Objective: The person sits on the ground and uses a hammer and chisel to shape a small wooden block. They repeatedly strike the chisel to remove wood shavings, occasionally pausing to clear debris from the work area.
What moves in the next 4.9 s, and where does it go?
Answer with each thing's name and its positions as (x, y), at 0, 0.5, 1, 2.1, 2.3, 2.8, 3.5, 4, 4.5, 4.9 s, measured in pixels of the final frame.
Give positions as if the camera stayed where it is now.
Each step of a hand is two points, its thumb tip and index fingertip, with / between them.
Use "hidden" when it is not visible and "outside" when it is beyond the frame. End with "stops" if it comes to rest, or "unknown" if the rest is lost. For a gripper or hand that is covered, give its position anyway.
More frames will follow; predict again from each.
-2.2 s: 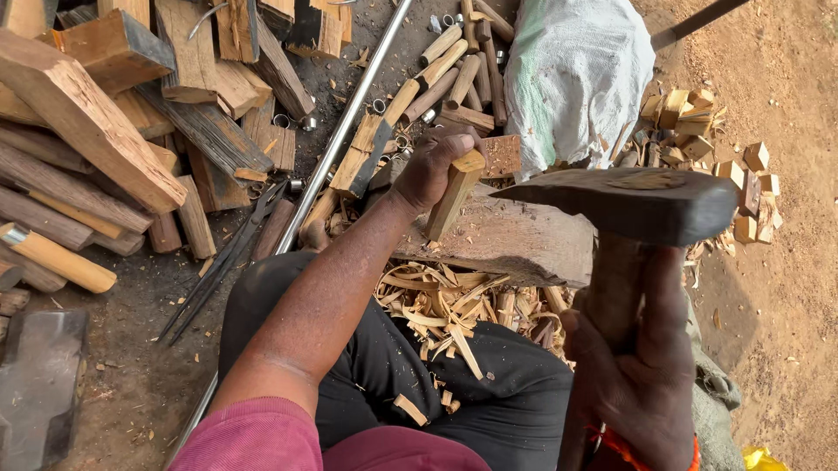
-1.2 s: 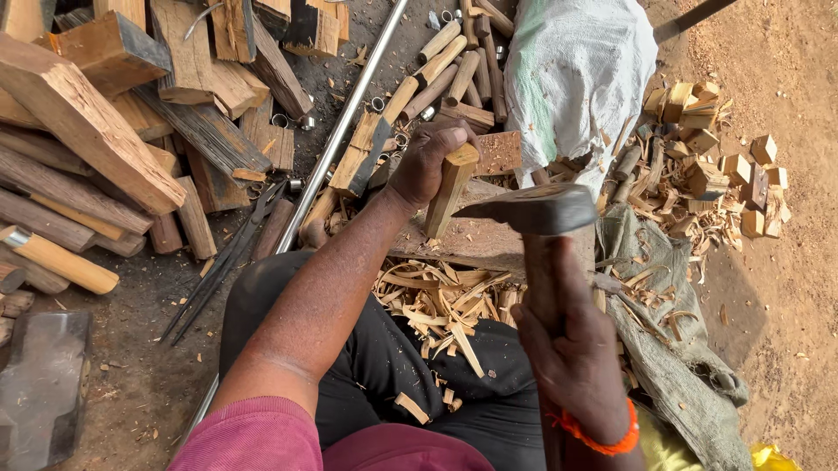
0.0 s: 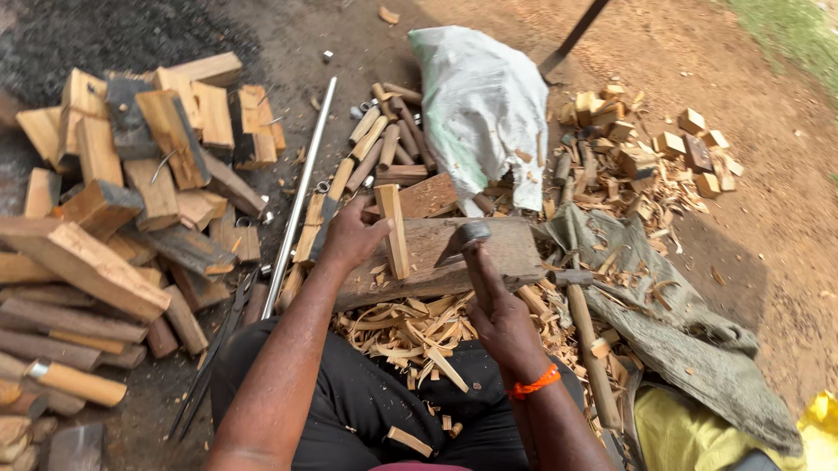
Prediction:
small wooden handle blank: (394, 230) (394, 222) (394, 222) (394, 222) (394, 222) (426, 180) (363, 213) (383, 242) (382, 248) (384, 250)
adze hammer with wooden handle: (481, 271) (480, 268) (469, 262) (480, 273) (499, 282) (550, 322) (488, 295) (472, 275) (448, 255) (414, 278)
left hand: (385, 224)/(373, 204) (383, 270)/(376, 240) (309, 377)/(288, 353) outside/(527, 439) (489, 441)/(509, 399) (427, 194)/(414, 169) (355, 207)/(366, 179) (377, 201)/(387, 214) (383, 205)/(389, 221) (390, 212)/(396, 226)
right hand: (473, 308)/(485, 248) (477, 310)/(484, 247) (468, 306)/(478, 243) (469, 309)/(489, 250) (493, 328)/(485, 271) (544, 355)/(487, 313) (493, 345)/(479, 293) (479, 344)/(482, 272) (457, 332)/(456, 252) (432, 332)/(417, 257)

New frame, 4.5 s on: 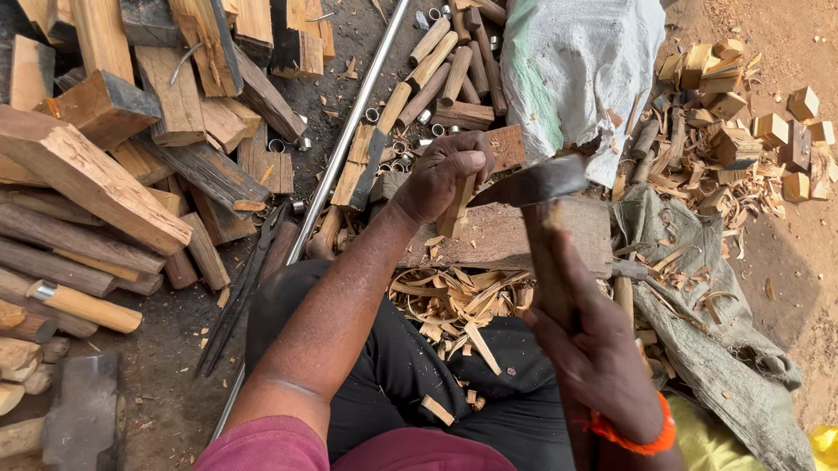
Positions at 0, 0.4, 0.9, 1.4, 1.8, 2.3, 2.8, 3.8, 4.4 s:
small wooden handle blank: (457, 203) (459, 205) (449, 204) (448, 200) (448, 189) (445, 199) (460, 202) (473, 198) (469, 202)
adze hammer with wooden handle: (547, 238) (502, 256) (493, 256) (498, 253) (495, 251) (526, 251) (563, 239) (572, 241) (562, 264)
left hand: (475, 153)/(474, 173) (480, 163)/(479, 180) (464, 150)/(468, 172) (457, 144)/(461, 166) (454, 135)/(459, 157) (456, 136)/(464, 162) (487, 152)/(486, 177) (518, 138)/(509, 158) (516, 135)/(509, 157)
right hand: (533, 324)/(564, 240) (504, 318)/(517, 236) (525, 323)/(555, 247) (498, 315)/(511, 243) (502, 312)/(525, 235) (521, 319)/(551, 245) (543, 323)/(582, 239) (552, 317)/(594, 243) (541, 332)/(572, 258)

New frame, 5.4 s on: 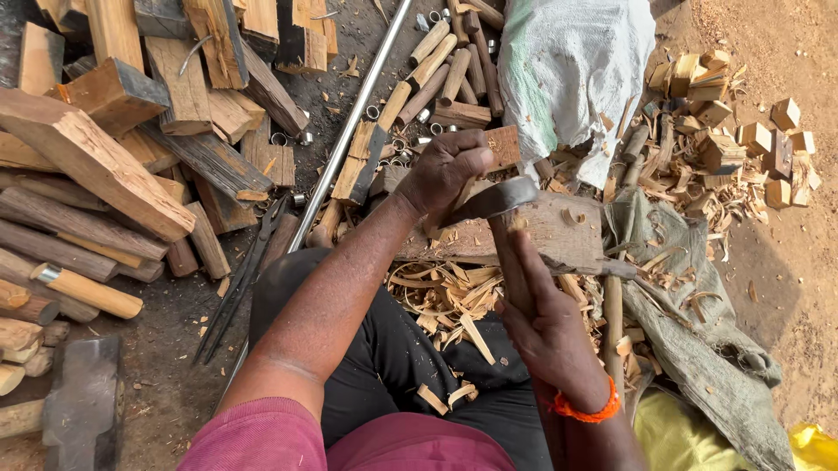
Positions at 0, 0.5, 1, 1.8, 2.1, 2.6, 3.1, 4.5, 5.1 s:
adze hammer with wooden handle: (507, 241) (497, 247) (491, 266) (486, 258) (573, 245) (522, 244) (534, 239) (483, 254) (491, 260)
left hand: (488, 157)/(476, 174) (493, 155)/(483, 167) (476, 134)/(471, 157) (458, 140)/(465, 165) (461, 143)/(464, 168) (460, 136)/(466, 163) (450, 130)/(462, 159) (457, 133)/(467, 166) (445, 134)/(451, 162)
right hand: (504, 305)/(524, 226) (494, 307)/(511, 232) (485, 316)/(496, 247) (493, 318)/(502, 248) (537, 306)/(579, 221) (498, 307)/(521, 232) (527, 309)/(558, 229) (488, 312)/(495, 232) (489, 307)/(501, 235)

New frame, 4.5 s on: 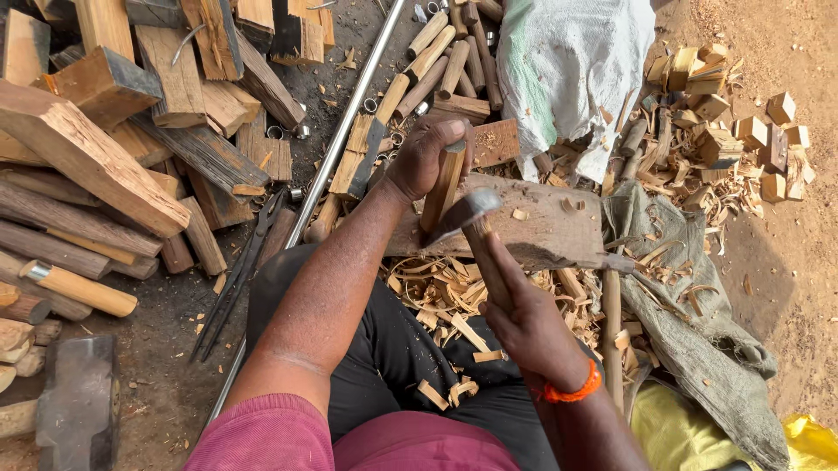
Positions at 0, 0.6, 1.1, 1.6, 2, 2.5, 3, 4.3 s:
adze hammer with wooden handle: (483, 249) (491, 254) (536, 237) (534, 225) (478, 247) (488, 231) (481, 246) (504, 224)
left hand: (457, 126)/(466, 160) (445, 126)/(450, 156) (448, 126)/(456, 156) (448, 132)/(458, 157) (445, 123)/(458, 153) (443, 123)/(456, 149) (430, 106)/(444, 138) (448, 115)/(461, 135)
right hand: (487, 306)/(495, 226) (488, 301)/(501, 229) (517, 313)/(539, 232) (524, 309)/(550, 234) (484, 300)/(490, 225) (481, 286)/(497, 209) (481, 297)/(494, 223) (496, 289)/(511, 210)

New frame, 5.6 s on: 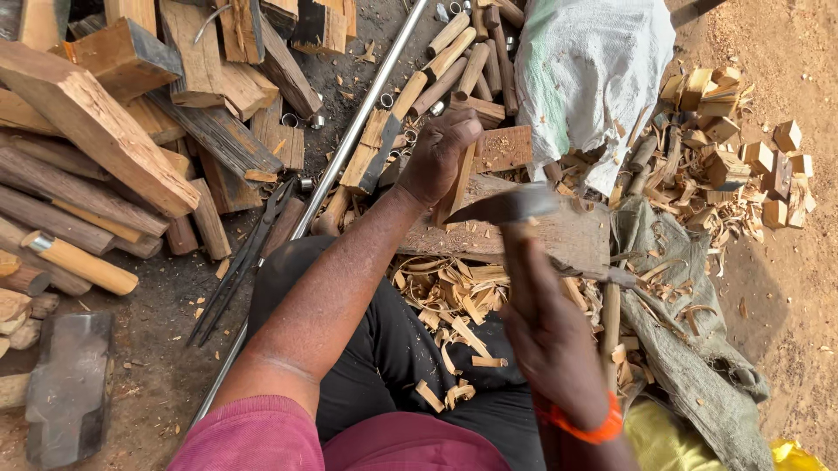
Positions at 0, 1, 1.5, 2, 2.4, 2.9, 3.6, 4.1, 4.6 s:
adze hammer with wooden handle: (521, 251) (622, 251) (618, 262) (649, 282) (559, 250) (571, 249) (620, 276) (559, 257) (525, 263)
left hand: (473, 123)/(471, 149) (475, 138)/(477, 163) (477, 138)/(480, 166) (474, 144)/(480, 169) (471, 130)/(477, 156) (461, 116)/(472, 153) (472, 148)/(476, 177) (465, 141)/(471, 169) (480, 148)/(472, 166)
right hand: (509, 316)/(538, 244) (576, 329)/(643, 253) (564, 339)/(620, 256) (585, 338)/(675, 269) (537, 323)/(577, 248) (550, 324)/(590, 249) (544, 334)/(595, 255) (519, 316)/(549, 245) (501, 309)/(529, 232)

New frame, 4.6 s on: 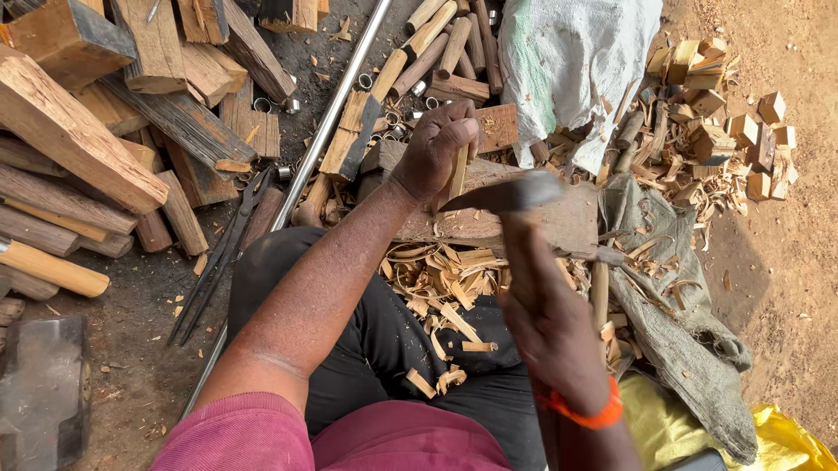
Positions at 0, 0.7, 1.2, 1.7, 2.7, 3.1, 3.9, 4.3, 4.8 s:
small wooden handle blank: (453, 173) (461, 191) (471, 179) (485, 179) (701, 362) (656, 455) (694, 420) stops
adze hammer with wooden handle: (521, 243) (497, 247) (519, 235) (529, 243) (556, 256) (550, 251) (548, 234) stops
left hand: (473, 122)/(465, 142) (470, 124)/(475, 152) (464, 113)/(470, 144) (459, 98)/(465, 127) (455, 227)/(447, 194) (442, 280)/(437, 264) (427, 322)/(413, 248) (423, 290)/(407, 210) (416, 276)/(400, 225)
right hand: (496, 292)/(526, 212) (496, 298)/(514, 221) (511, 293)/(536, 219) (521, 294)/(564, 222) (568, 282)/(576, 260) (579, 278)/(578, 258) (498, 278)/(515, 249) (465, 233)/(478, 234) (477, 230)/(473, 228)

